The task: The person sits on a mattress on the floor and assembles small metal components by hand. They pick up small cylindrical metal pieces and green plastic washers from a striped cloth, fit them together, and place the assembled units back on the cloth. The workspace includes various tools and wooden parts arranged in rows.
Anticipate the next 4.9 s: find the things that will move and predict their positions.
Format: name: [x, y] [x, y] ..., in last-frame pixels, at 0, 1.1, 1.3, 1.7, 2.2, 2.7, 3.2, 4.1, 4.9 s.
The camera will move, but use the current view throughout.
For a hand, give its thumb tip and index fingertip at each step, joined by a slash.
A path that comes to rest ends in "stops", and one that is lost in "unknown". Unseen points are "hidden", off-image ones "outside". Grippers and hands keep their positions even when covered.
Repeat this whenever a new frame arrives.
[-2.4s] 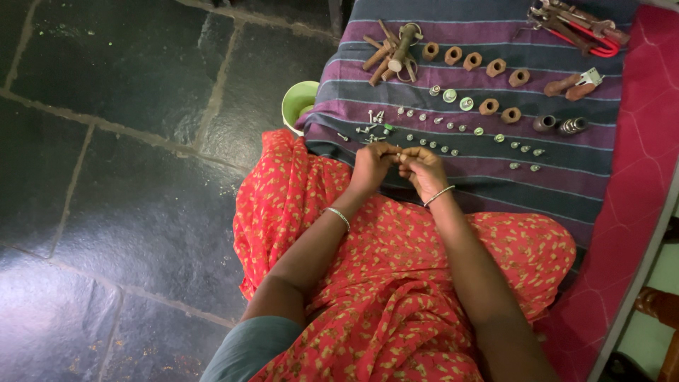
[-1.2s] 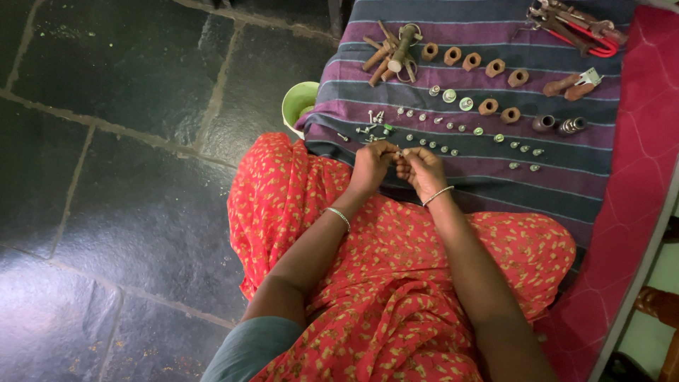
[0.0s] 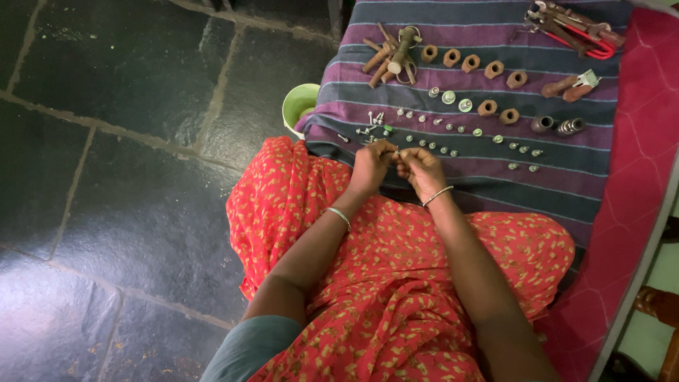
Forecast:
small silver bolt: [397, 154] [397, 153] [398, 153] [398, 153] [474, 150] [469, 154] stops
left hand: [392, 154]/[393, 149] [390, 153]/[392, 147] [390, 153]/[392, 148] [391, 156]/[394, 149] [395, 157]/[396, 151] [396, 158]/[394, 152] [396, 159]/[394, 152] [388, 164]/[385, 163] [391, 158]/[393, 151]
right hand: [404, 154]/[403, 153] [407, 153]/[405, 152] [407, 155]/[405, 152] [407, 154]/[406, 152] [482, 146]/[478, 143] [476, 150]/[471, 146] [474, 156]/[472, 147] [396, 162]/[387, 146] [399, 156]/[400, 152]

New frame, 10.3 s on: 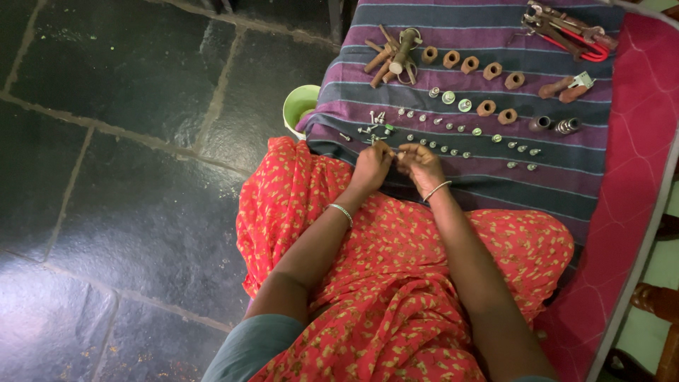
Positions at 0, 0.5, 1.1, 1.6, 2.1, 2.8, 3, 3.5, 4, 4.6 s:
small silver bolt: [396, 155] [396, 156] [396, 155] [395, 154] [467, 143] [480, 157] stops
left hand: [391, 154]/[387, 152] [391, 153]/[386, 153] [391, 152]/[385, 153] [391, 152]/[386, 153] [395, 153]/[391, 145] [395, 156]/[391, 147] [395, 157]/[391, 148] [395, 158]/[391, 151] [395, 170]/[391, 165] [393, 166]/[394, 158]
right hand: [401, 157]/[402, 151] [401, 158]/[402, 152] [402, 156]/[401, 156] [402, 156]/[403, 158] [474, 144]/[476, 143] [487, 154]/[485, 153] [490, 154]/[486, 153] [493, 158]/[489, 152] [415, 160]/[412, 148] [404, 162]/[406, 156]

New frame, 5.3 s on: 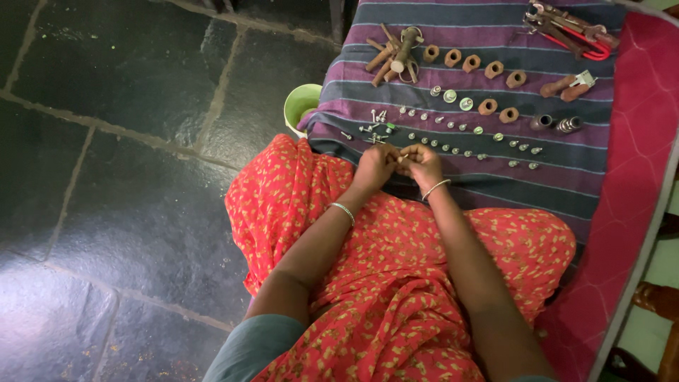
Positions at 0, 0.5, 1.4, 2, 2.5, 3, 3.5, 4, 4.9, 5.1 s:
small silver bolt: [401, 158] [398, 157] [398, 155] [400, 156] [399, 156] [400, 155] [398, 154] [355, 105] [403, 147] [403, 149]
left hand: [394, 162]/[395, 156] [395, 158]/[396, 153] [394, 156]/[396, 152] [395, 158]/[394, 154] [394, 156]/[395, 153] [393, 156]/[394, 153] [392, 155]/[394, 150] [350, 116]/[354, 117] [396, 149]/[398, 148] [396, 151]/[396, 150]
right hand: [401, 159]/[402, 154] [403, 158]/[406, 154] [404, 155]/[405, 146] [405, 156]/[407, 146] [404, 157]/[407, 144] [403, 158]/[406, 148] [405, 155]/[405, 149] [415, 150]/[415, 137] [409, 149]/[409, 148] [407, 149]/[407, 151]

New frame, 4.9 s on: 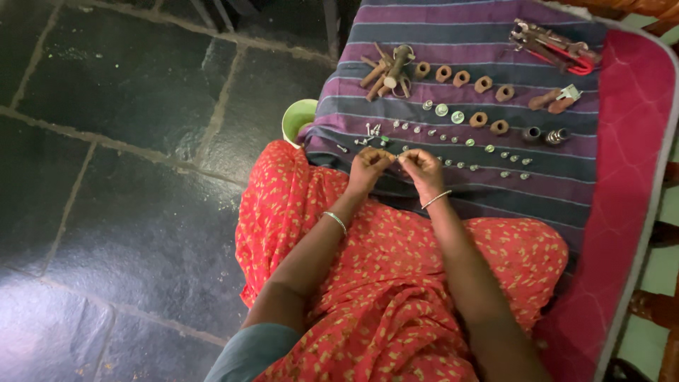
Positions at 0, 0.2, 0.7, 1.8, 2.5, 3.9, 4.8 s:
small silver bolt: [396, 157] [396, 159] [401, 160] [494, 169] stops
left hand: [389, 159]/[391, 158] [389, 161]/[390, 160] [390, 164]/[390, 161] [388, 160]/[389, 156] [386, 160]/[387, 155] [369, 162]/[372, 149] [371, 160]/[373, 155]
right hand: [402, 159]/[402, 158] [400, 159]/[400, 161] [401, 166]/[400, 158] [500, 165]/[498, 164] [496, 172]/[498, 159] [511, 139]/[513, 137] [389, 173]/[388, 161]

